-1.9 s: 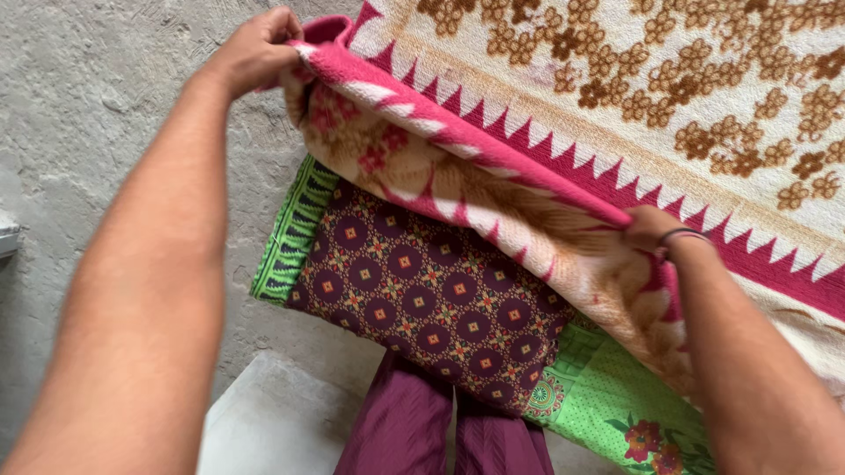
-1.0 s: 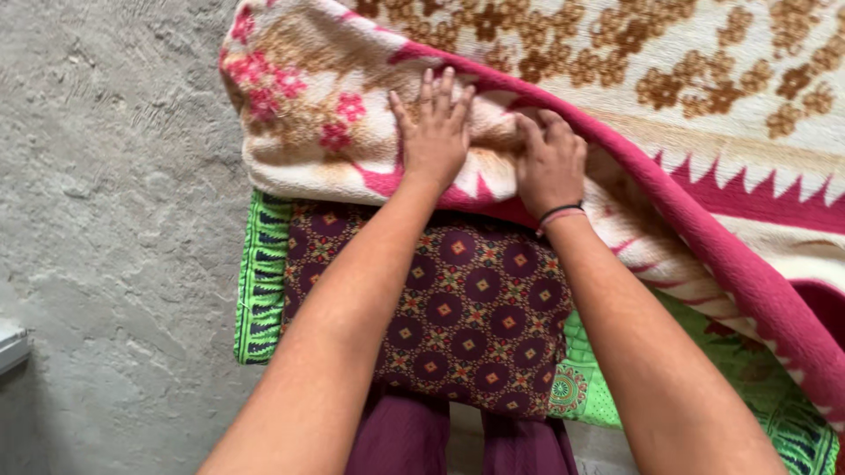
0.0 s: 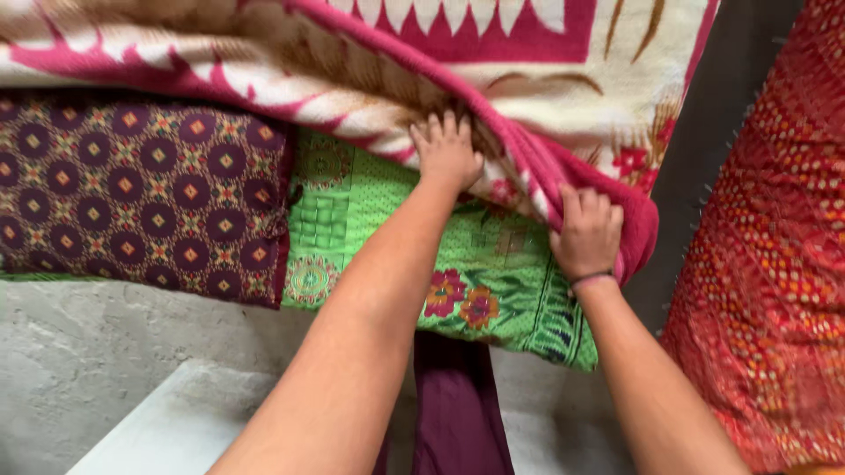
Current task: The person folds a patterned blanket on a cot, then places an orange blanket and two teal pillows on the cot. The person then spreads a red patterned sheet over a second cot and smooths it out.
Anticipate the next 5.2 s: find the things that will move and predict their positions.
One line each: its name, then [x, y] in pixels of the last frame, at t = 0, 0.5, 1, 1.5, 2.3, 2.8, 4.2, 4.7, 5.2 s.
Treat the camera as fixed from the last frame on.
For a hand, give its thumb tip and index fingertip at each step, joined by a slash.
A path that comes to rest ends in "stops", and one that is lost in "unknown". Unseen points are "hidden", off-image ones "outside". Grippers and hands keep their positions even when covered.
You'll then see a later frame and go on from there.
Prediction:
cream and pink floral blanket: [409, 66] [417, 81] [469, 87] [497, 60] [498, 29] [504, 6] outside [493, 6] [463, 20]
left hand: [479, 156]/[464, 112] [574, 142]/[592, 104] [572, 121]/[578, 114] [601, 68]/[594, 29] [553, 131]/[524, 145] [580, 111]/[576, 119] [617, 82]/[584, 50] [597, 95]/[563, 66] [600, 96]/[566, 65]
right hand: [555, 220]/[558, 182] [648, 142]/[644, 130] [664, 169]/[652, 150] [698, 55]/[685, 51] [610, 121]/[607, 73] [628, 144]/[649, 87] outside [617, 73]/[602, 58] [616, 70]/[601, 58]

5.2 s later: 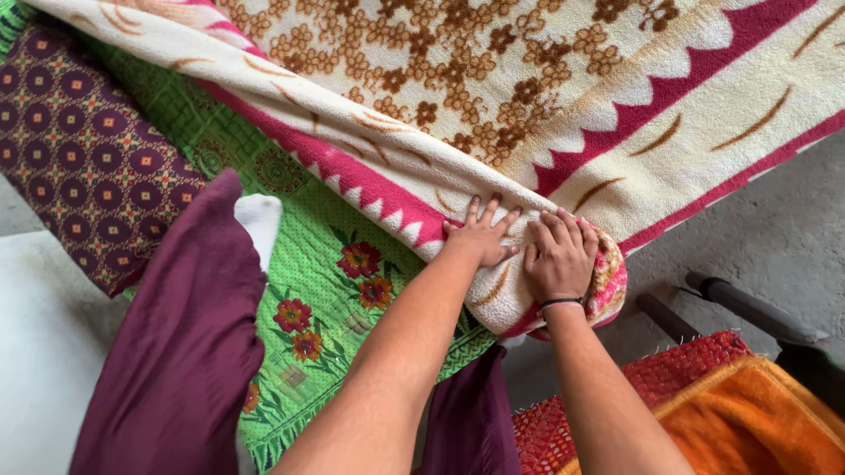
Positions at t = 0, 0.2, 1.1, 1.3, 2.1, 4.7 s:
cream and pink floral blanket: [462, 112] [452, 107] [433, 64] [410, 51] [427, 36] outside
left hand: [520, 248]/[519, 207] [512, 254]/[522, 209] [326, 40]/[335, 40] [330, 27]/[336, 20] [293, 31]/[293, 36] outside
right hand: [536, 239]/[533, 222] [541, 231]/[537, 218] [292, 103]/[303, 96] [274, 118]/[289, 82] [385, 105]/[393, 85] outside

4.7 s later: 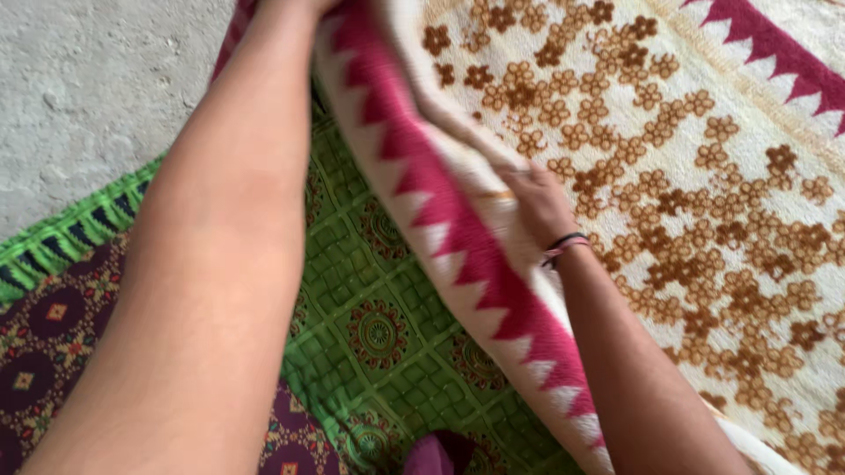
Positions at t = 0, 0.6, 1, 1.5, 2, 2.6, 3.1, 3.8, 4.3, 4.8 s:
cream and pink floral blanket: [594, 198] [677, 230] [733, 254] [761, 319] [730, 338] [709, 315] [740, 341] [775, 330] [788, 262] [773, 266]
left hand: outside [520, 136]/[529, 118] [541, 110]/[538, 103] [627, 284]/[636, 233] [646, 384]/[676, 340] [632, 404]/[652, 353] [639, 441]/[670, 399] [562, 334]/[595, 331] [640, 193]/[640, 190] [762, 277]/[773, 237]
right hand: [508, 170]/[503, 178] [604, 253]/[585, 270] [716, 302]/[723, 286] outside outside outside outside outside outside outside

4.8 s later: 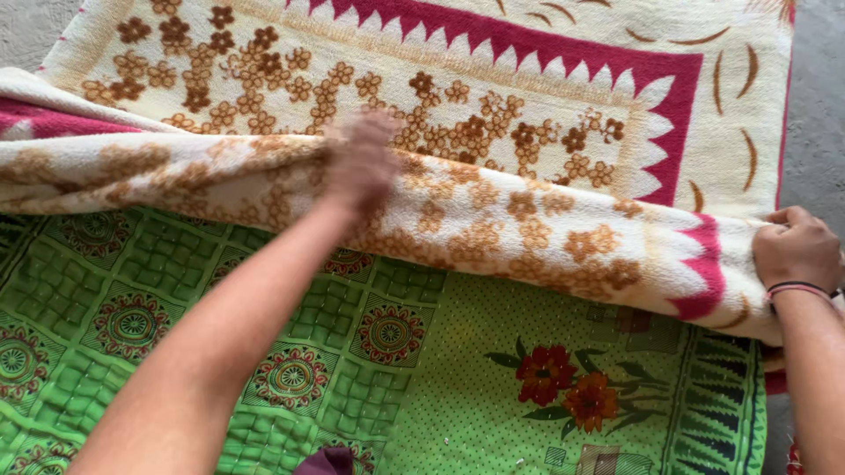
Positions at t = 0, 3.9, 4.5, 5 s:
cream and pink floral blanket: [422, 139] [329, 69] [363, 101] [385, 119]
left hand: [395, 147]/[390, 122] outside/[93, 18] unknown
right hand: [782, 232]/[771, 224] [382, 149]/[382, 148] [381, 147]/[382, 148] [382, 154]/[387, 137]

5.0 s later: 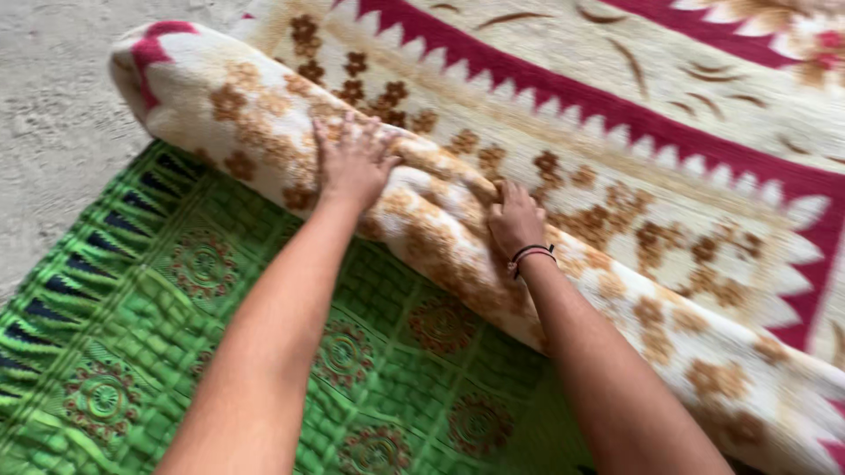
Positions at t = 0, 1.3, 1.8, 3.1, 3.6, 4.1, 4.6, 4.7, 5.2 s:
cream and pink floral blanket: [515, 172] [626, 195] [629, 203] [494, 157] [485, 152] [484, 155] [503, 164] [507, 166] [573, 199]
left hand: [397, 157]/[395, 126] [684, 370]/[718, 356] [673, 381]/[669, 323] [291, 96]/[298, 69] [108, 37]/[134, 50] outside [321, 107]/[316, 79] [351, 115]/[344, 94] [492, 243]/[488, 201]
right hand: [500, 205]/[506, 187] outside outside [501, 253]/[536, 224] [496, 254]/[528, 225] [500, 253]/[530, 223] [497, 243]/[531, 212] [493, 243]/[528, 213] [753, 393]/[804, 359]

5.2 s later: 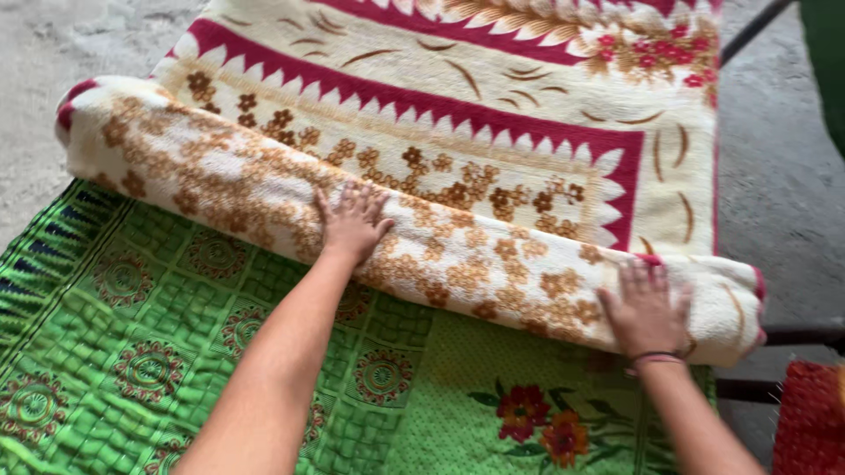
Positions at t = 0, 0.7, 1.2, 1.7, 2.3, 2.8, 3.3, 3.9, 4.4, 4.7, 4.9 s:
cream and pink floral blanket: [436, 172] [468, 164] [472, 168] [474, 176] [468, 170] [435, 158] [418, 160] [445, 177] [447, 154] [483, 148] [518, 145]
left hand: [388, 217]/[381, 188] [524, 316]/[521, 267] [580, 329]/[601, 296] [565, 333]/[585, 302] [436, 251]/[440, 226] [325, 192]/[332, 167] [353, 173]/[354, 158] [392, 234]/[393, 202] [535, 236]/[521, 217] [662, 288]/[653, 256] [671, 292]/[648, 264]
right hand: [591, 285]/[619, 253] [716, 306]/[732, 288] [711, 337]/[725, 338] [772, 370]/[768, 362] [449, 241]/[454, 216] [436, 237]/[443, 211] [437, 238]/[444, 212] [524, 257]/[541, 232] [654, 272]/[671, 253] [660, 264]/[678, 244] [667, 264]/[687, 242]

